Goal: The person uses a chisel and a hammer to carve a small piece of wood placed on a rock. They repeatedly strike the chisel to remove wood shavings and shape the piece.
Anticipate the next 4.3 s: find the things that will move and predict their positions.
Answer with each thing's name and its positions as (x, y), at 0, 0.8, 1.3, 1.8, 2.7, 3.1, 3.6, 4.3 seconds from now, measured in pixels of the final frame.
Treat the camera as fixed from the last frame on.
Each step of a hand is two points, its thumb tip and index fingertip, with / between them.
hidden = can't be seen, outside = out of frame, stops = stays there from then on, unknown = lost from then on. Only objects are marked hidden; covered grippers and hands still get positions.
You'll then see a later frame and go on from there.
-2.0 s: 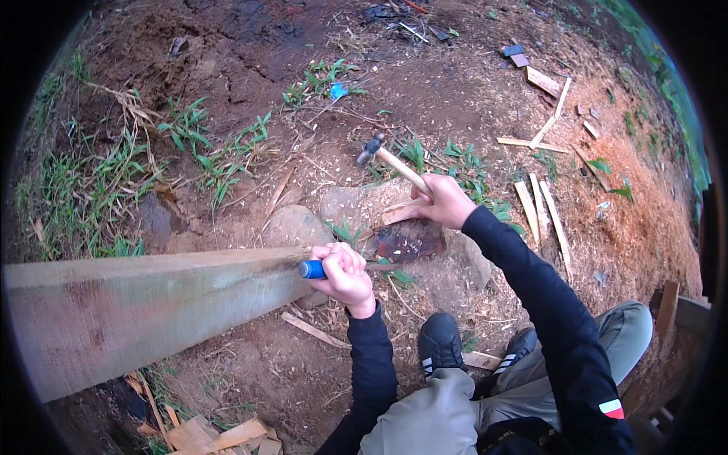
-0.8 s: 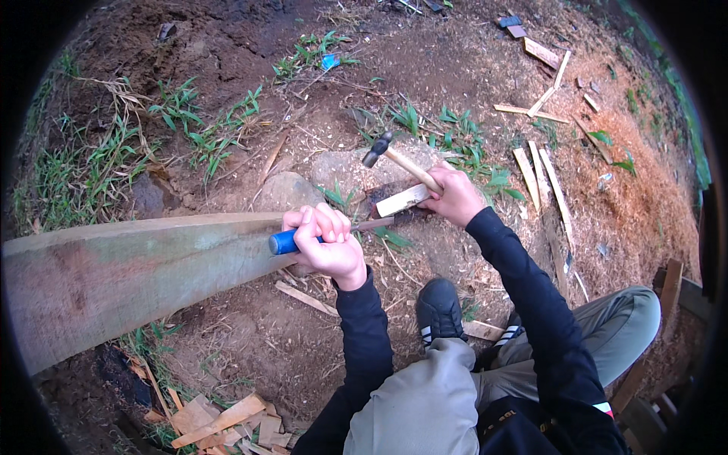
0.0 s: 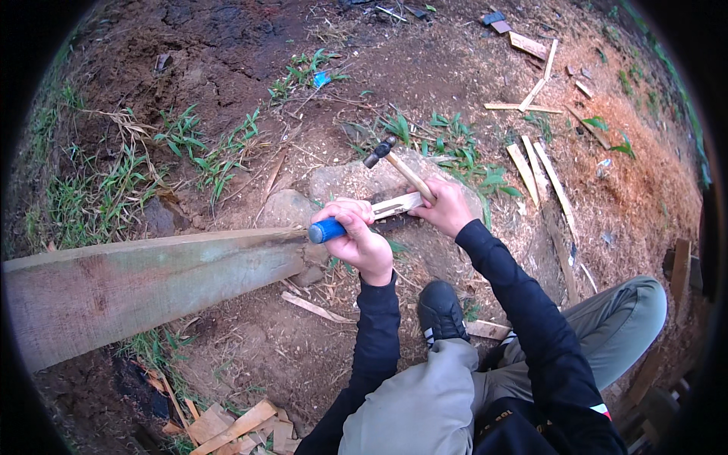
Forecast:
ball-peen hammer with wooden handle: (405, 171) (405, 173) (403, 173) (403, 175) (402, 176) (402, 175) (401, 178) (440, 182)
blue-handled chisel: (351, 221) (371, 214) (366, 218) (365, 223) (366, 224) (366, 224) (372, 222) (387, 211)
left hand: (342, 212)/(344, 211) (369, 187)/(368, 201) (368, 196)/(366, 215) (364, 196)/(365, 217) (361, 198)/(365, 217) (361, 198)/(366, 218) (371, 197)/(372, 213) (399, 189)/(396, 193)
right hand: (415, 211)/(426, 198) (413, 212)/(414, 192) (414, 212)/(431, 203) (413, 211)/(428, 202) (415, 212)/(432, 203) (415, 212)/(431, 203) (414, 213)/(425, 202) (485, 205)/(511, 188)

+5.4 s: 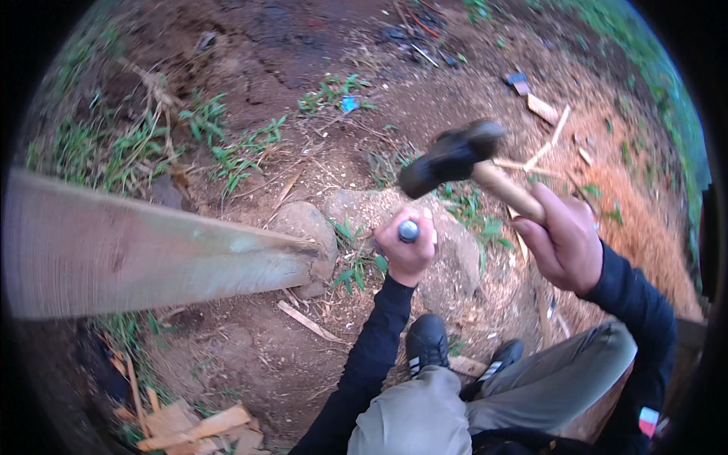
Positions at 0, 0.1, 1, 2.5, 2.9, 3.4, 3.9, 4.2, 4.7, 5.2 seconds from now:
ball-peen hammer with wooden handle: (503, 187) (446, 219) (430, 202) hidden (429, 200) stops
blue-handled chisel: (407, 232) (387, 235) (384, 207) (376, 242) (387, 238) (397, 220) stops
left hand: (421, 215)/(417, 229) (399, 219)/(398, 228) (385, 175)/(385, 188) (359, 212)/(360, 241) (380, 208)/(375, 236) (406, 189)/(399, 211) (401, 187)/(392, 210) (405, 190)/(396, 211) stops
right hand: (509, 227)/(529, 214) (484, 244)/(506, 231) (413, 234)/(434, 237) unknown

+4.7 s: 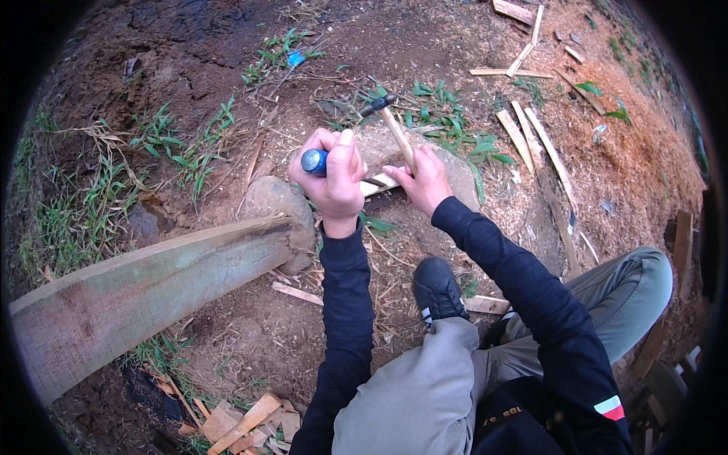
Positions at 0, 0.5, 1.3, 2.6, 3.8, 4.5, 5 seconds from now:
ball-peen hammer with wooden handle: (397, 132) (396, 132) (395, 133) (409, 118) (390, 77) (403, 119) (425, 28)
blue-handled chisel: (338, 172) (338, 172) (340, 172) (353, 160) (357, 167) (358, 167) (356, 160)
left hand: (342, 132)/(339, 162) (344, 134)/(339, 162) (348, 134)/(343, 163) (371, 135)/(372, 155) (377, 144)/(369, 163) (376, 142)/(378, 152) (379, 133)/(374, 152)
right hand: (387, 171)/(411, 168) (386, 171)/(412, 170) (386, 171)/(411, 168) (461, 142)/(492, 131) (449, 119)/(484, 112) (455, 154)/(491, 144) (452, 121)/(493, 118)

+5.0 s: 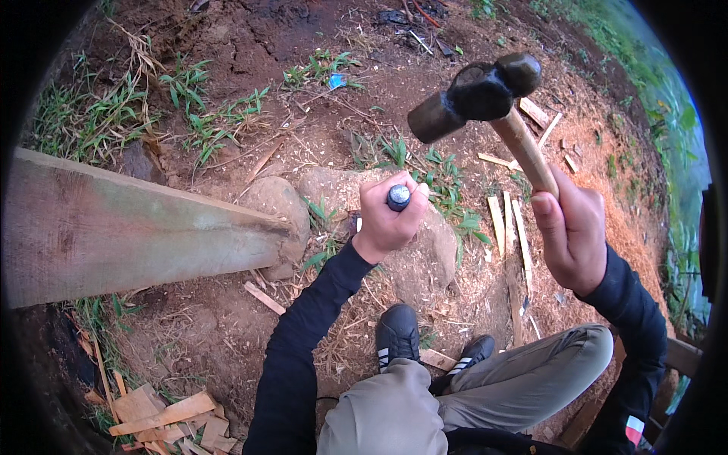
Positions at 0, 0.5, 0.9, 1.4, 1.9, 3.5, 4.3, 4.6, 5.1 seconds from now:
ball-peen hammer with wooden handle: (518, 139) (534, 120) (460, 189) (548, 122) (503, 140) (411, 167) (377, 170) stops
blue-handled chisel: (396, 201) (399, 203) (399, 208) (402, 203) (403, 204) (317, 218) (351, 198) (365, 197) (365, 190)
small pale wood block: (362, 224) (362, 224) (362, 224) (362, 224) (362, 224) (387, 220) (383, 228) (384, 229) (383, 238)
left hand: (425, 187)/(412, 201) (426, 191)/(415, 203) (425, 194)/(413, 208) (423, 194)/(407, 207) (426, 195)/(409, 208) (295, 165)/(292, 188) (350, 160)/(346, 186) (376, 166)/(366, 191) (383, 165)/(372, 186)
right hand: (511, 205)/(529, 210) (532, 179)/(541, 197) (502, 216)/(512, 212) (541, 189)/(541, 211) (522, 185)/(534, 202) (403, 203)/(417, 202) (374, 211)/(393, 205) stops

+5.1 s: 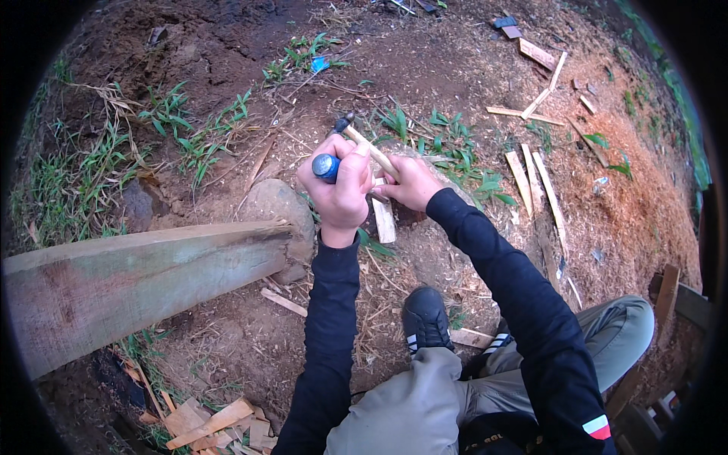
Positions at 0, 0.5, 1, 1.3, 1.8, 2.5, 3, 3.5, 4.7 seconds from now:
ball-peen hammer with wooden handle: (370, 148) (366, 147) (364, 149) (366, 140) (459, 104) (425, 145) (416, 137) (435, 69) (456, 44)
blue-handled chisel: (342, 179) (353, 170) (362, 159) (364, 162) (361, 170) (366, 173) (362, 173) (369, 172) (370, 173)
left hand: (356, 145)/(349, 172) (377, 140)/(366, 167) (390, 137)/(377, 162) (395, 145)/(383, 169) (392, 151)/(375, 177) (397, 158)/(382, 182) (393, 155)/(380, 178) (397, 157)/(384, 180) (396, 162)/(383, 179)
right hand: (377, 190)/(393, 179) (376, 190)/(391, 178) (378, 189)/(391, 177) (379, 181)/(396, 172) (486, 136)/(505, 149) (483, 178)/(515, 169) (469, 179)/(504, 179) (473, 162)/(517, 164) (491, 126)/(530, 136)

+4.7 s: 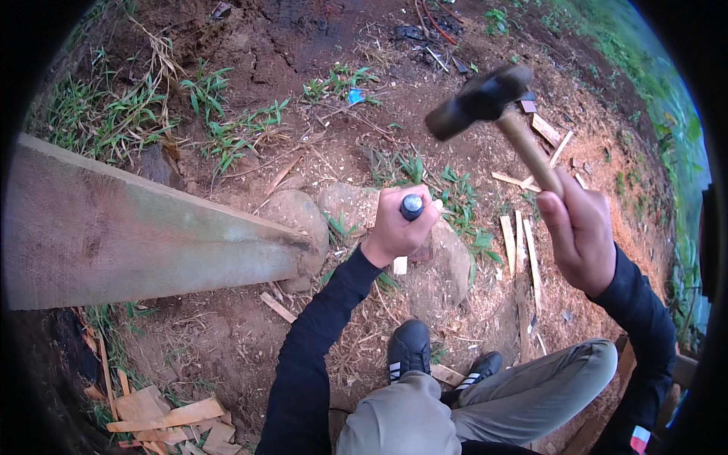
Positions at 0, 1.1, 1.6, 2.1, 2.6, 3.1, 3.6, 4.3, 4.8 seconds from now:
ball-peen hammer with wooden handle: (522, 140) (473, 192) (583, 129) (466, 224) (508, 175) (613, 109) (578, 136) (623, 105) (642, 149)
right hand: (532, 198)/(548, 207) (506, 224)/(531, 229) (565, 194)/(558, 198) (496, 255)/(521, 252) (524, 229)/(532, 233) (589, 195)/(581, 218) (556, 226)/(554, 233) (574, 199)/(572, 221) (563, 218)/(565, 221)

